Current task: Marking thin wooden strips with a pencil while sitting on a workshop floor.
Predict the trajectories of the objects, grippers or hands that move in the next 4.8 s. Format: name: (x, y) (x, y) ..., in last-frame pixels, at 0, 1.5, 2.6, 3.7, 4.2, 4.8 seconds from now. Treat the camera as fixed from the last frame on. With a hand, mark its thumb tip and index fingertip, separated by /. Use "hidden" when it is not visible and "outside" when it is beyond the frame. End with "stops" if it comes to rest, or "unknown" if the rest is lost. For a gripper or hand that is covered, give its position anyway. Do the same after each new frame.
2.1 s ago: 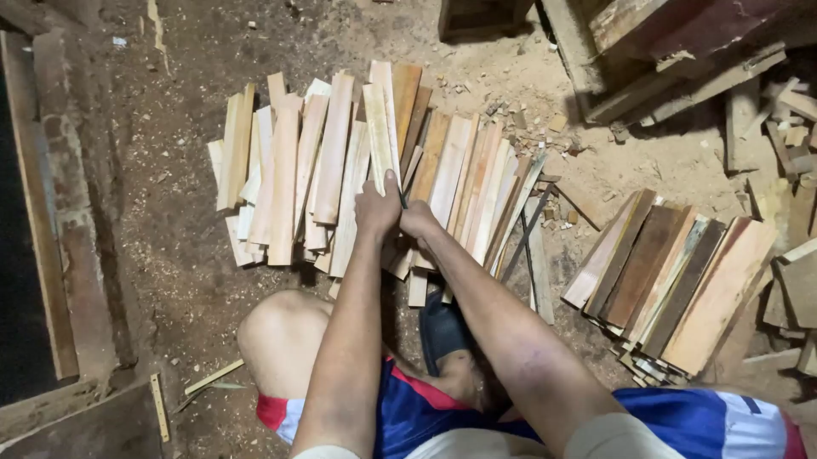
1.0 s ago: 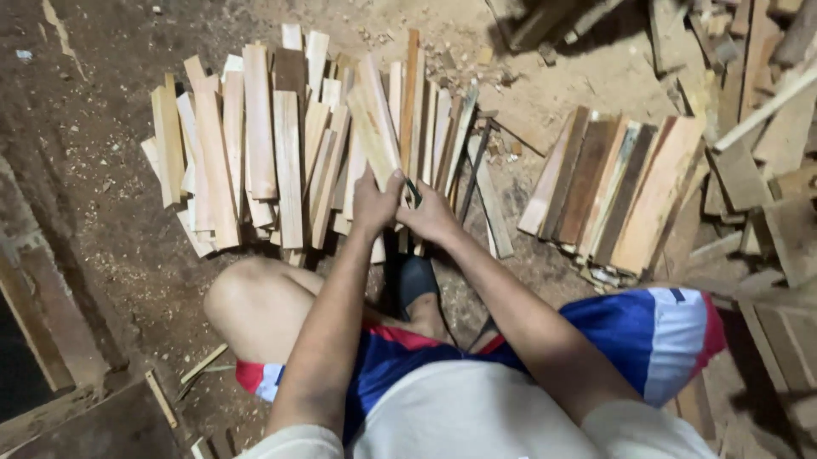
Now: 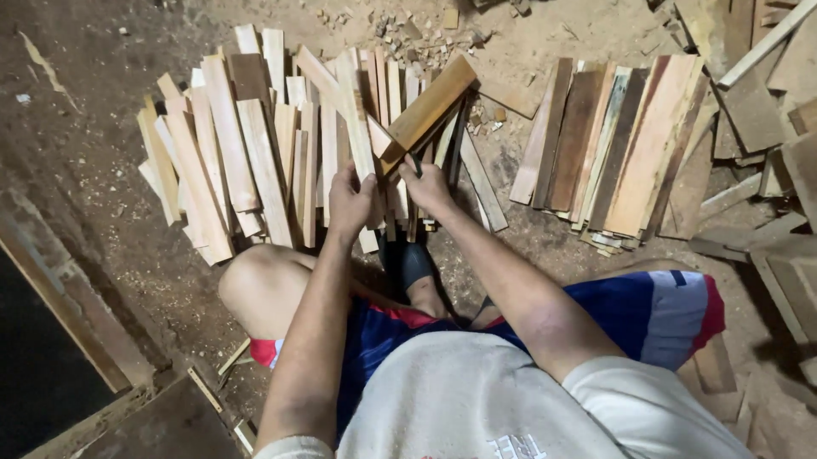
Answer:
dark green pencil: (416, 164) (489, 190) (498, 221) (493, 252) (509, 256) (515, 254)
weathered wooden template with end block: (481, 179) (476, 169) (460, 159) (396, 192) (405, 194) (403, 188)
pale cream wooden strip: (356, 125) (384, 106) (408, 140) (402, 173) (410, 171) (400, 164)
orange-brown wooden strip: (428, 111) (395, 84) stops
left hand: (374, 175)/(360, 163) (399, 158)/(372, 134) (440, 209)/(442, 178) (457, 229)/(457, 185) (465, 220)/(463, 182) (444, 209)/(440, 173)
right hand: (400, 170)/(402, 162) (474, 199)/(492, 195) (461, 232)/(478, 236) (464, 238)/(470, 213) (481, 242)/(487, 214) (483, 236)/(489, 210)

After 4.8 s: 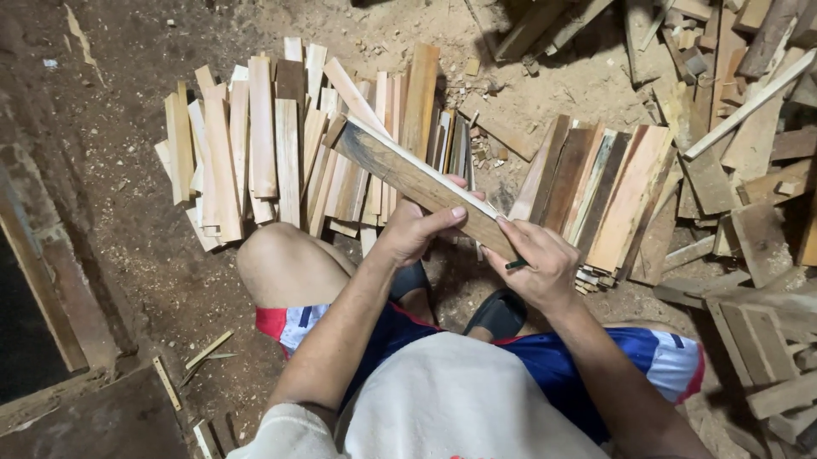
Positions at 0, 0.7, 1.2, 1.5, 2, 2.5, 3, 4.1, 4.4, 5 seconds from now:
dark green pencil: (516, 265) (516, 262) (519, 261) (572, 219) (484, 181) (490, 181) (542, 236) (491, 245) (494, 247) (516, 244)
weathered wooden template with end block: (428, 190) (430, 186) (428, 187) (440, 198) (460, 228) (461, 225) (361, 164) (404, 190) (409, 198) (399, 198)
pale cream wooden strip: (428, 170) (430, 164) (430, 163) (451, 187) (438, 161) (434, 159) (369, 149) (419, 168) (422, 173) (412, 168)
left hand: (465, 210)/(462, 182) (465, 206)/(463, 181) (467, 205)/(463, 179) (480, 223)/(478, 193) (489, 268)/(493, 238) (490, 261)/(493, 235) (394, 177)/(388, 151) (452, 224)/(460, 167) (454, 224)/(460, 168) (433, 209)/(437, 163)
right hand: (489, 246)/(498, 223) (488, 247)/(498, 222) (488, 247)/(499, 222) (588, 190)/(544, 196) (469, 161)/(451, 158) (471, 158)/(451, 160) (524, 218)/(511, 231) (462, 246)/(475, 221) (463, 250)/(475, 226) (483, 248)/(497, 222)

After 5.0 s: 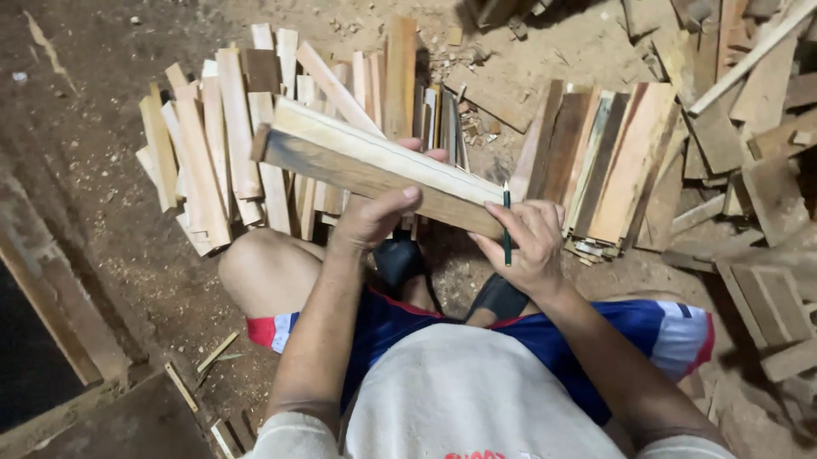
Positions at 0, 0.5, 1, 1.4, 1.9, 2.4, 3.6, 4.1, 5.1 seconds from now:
dark green pencil: (507, 224) (527, 231) (495, 178) (515, 215) (538, 209) (569, 204) (588, 185) (513, 211) (476, 189)
weathered wooden template with end block: (379, 187) (385, 182) (448, 217) (425, 205) (385, 176) (372, 156) (510, 208) (476, 168) (442, 113)
pale cream wooden strip: (389, 154) (398, 154) (448, 175) (434, 173) (397, 144) (386, 125) (595, 133) (591, 155) (591, 155)
pinkish wooden strip: (342, 97) (342, 97) (342, 97) (342, 97) (342, 97) (342, 97) (342, 97) (342, 97) (362, 109)
left hand: (414, 197)/(415, 146) (415, 191)/(414, 137) (477, 243)/(478, 204) (480, 235)/(486, 184) (430, 192)/(429, 141) (409, 165)/(408, 106) (524, 217)/(515, 197) (478, 172)/(473, 160) (418, 176)/(416, 154)
right hand: (474, 231)/(485, 204) (490, 235)/(507, 207) (478, 168)/(463, 156) (486, 206)/(475, 201) (513, 206)/(501, 202) (551, 202)/(538, 198) (566, 185)/(600, 174) (487, 207)/(506, 184) (449, 184)/(466, 165)

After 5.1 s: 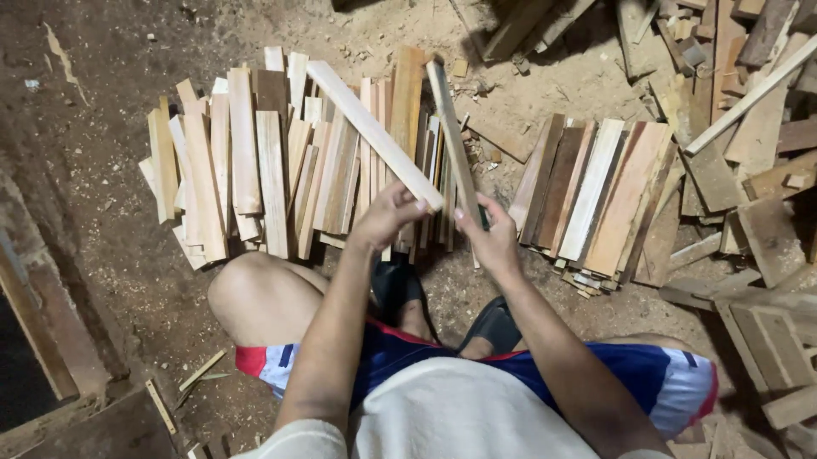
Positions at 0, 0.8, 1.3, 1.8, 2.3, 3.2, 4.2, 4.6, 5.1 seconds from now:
dark green pencil: (484, 218) (498, 234) (499, 241) (528, 232) (518, 237) (550, 251) (504, 261) (507, 261) (547, 266)
weathered wooden template with end block: (453, 143) (426, 179) (425, 190) (436, 199) (448, 218) (392, 190) (416, 207) stops
pinkish wooden strip: (375, 135) (438, 175) (437, 179) (443, 184) (450, 194) (403, 170) (436, 185) stops
left hand: (427, 203)/(425, 180) (477, 217)/(473, 187) (474, 217)/(469, 188) (485, 236)/(483, 199) (491, 261)/(490, 232) (438, 213)/(431, 177) (481, 249)/(487, 191) (479, 242)/(485, 189) (457, 228)/(457, 173)
right hand: (457, 212)/(474, 193) (467, 241)/(484, 215) (473, 241)/(488, 219) (533, 217)/(508, 196) (503, 206)/(478, 208) (543, 222)/(520, 230) (474, 263)/(487, 240) (476, 263)/(491, 238) (512, 265)/(529, 245)

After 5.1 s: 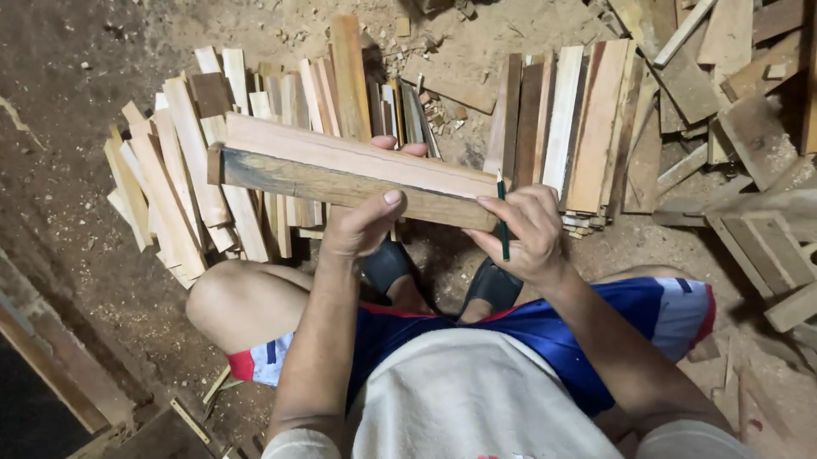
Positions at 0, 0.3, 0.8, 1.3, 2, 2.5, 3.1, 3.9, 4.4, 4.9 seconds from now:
dark green pencil: (503, 217) (554, 200) (480, 189) (490, 184) (526, 207) (546, 207) (498, 185) (580, 182) (579, 160) (540, 177)
weathered wooden template with end block: (354, 190) (363, 195) (449, 208) (446, 205) (380, 182) (396, 190) (420, 195) (496, 162) (521, 172) (476, 149)
pinkish wooden strip: (361, 156) (374, 161) (443, 145) (435, 141) (389, 146) (404, 153) (419, 154) (576, 110) (580, 104) (578, 116)
left hand: (397, 200)/(386, 142) (411, 202)/(401, 145) (496, 250)/(503, 223) (493, 251)/(498, 228) (443, 209)/(442, 145) (460, 214)/(461, 153) (462, 240)/(467, 208) (528, 191)/(513, 168) (541, 193)/(528, 172) (492, 163)/(484, 149)
right hand: (469, 224)/(480, 200) (535, 192)/(529, 167) (461, 171)/(440, 166) (461, 167)/(439, 165) (504, 194)/(486, 196) (526, 192)/(507, 187) (464, 182)/(454, 181) (555, 175)/(590, 158) (562, 155)/(590, 145) (515, 167)/(527, 149)

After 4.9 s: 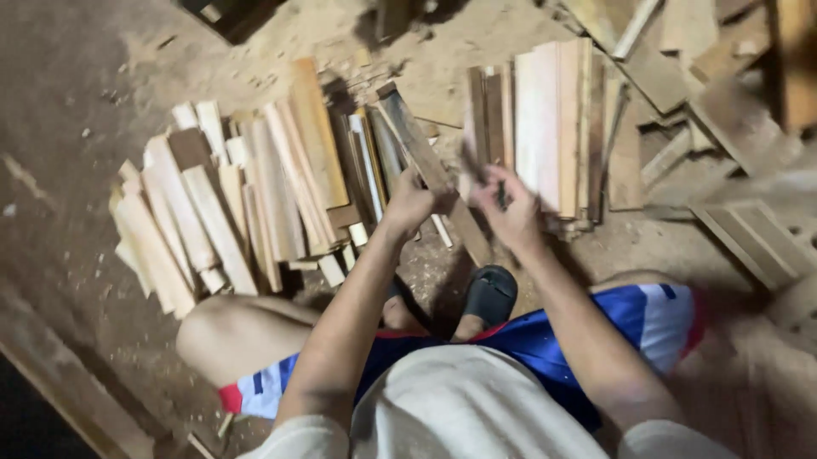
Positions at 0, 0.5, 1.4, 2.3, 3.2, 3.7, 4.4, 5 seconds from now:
dark green pencil: (500, 195) (445, 221) hidden (451, 232) (454, 241) (466, 245) (441, 209) (444, 213)
weathered wooden template with end block: (435, 175) (400, 168) (543, 66) (383, 174) (379, 190) (350, 179) (430, 226) (417, 220)
orange-brown wooden strip: (319, 134) (306, 131) (450, 193) (362, 192) (363, 207) (337, 198) (413, 239) (401, 232)
left hand: (451, 187)/(444, 173) (349, 181)/(304, 183) (384, 246)/(380, 205) (421, 232)/(415, 199) (421, 233)/(413, 194) (391, 216)/(383, 176) (464, 279)/(462, 256) (453, 269)/(448, 244)
right hand: (474, 188)/(484, 169) (415, 228)/(437, 196) (527, 149)/(565, 121) (418, 240)/(434, 213) (424, 252)/(438, 227) (437, 256)/(451, 236) (437, 177)/(402, 170) (412, 184)/(395, 193)

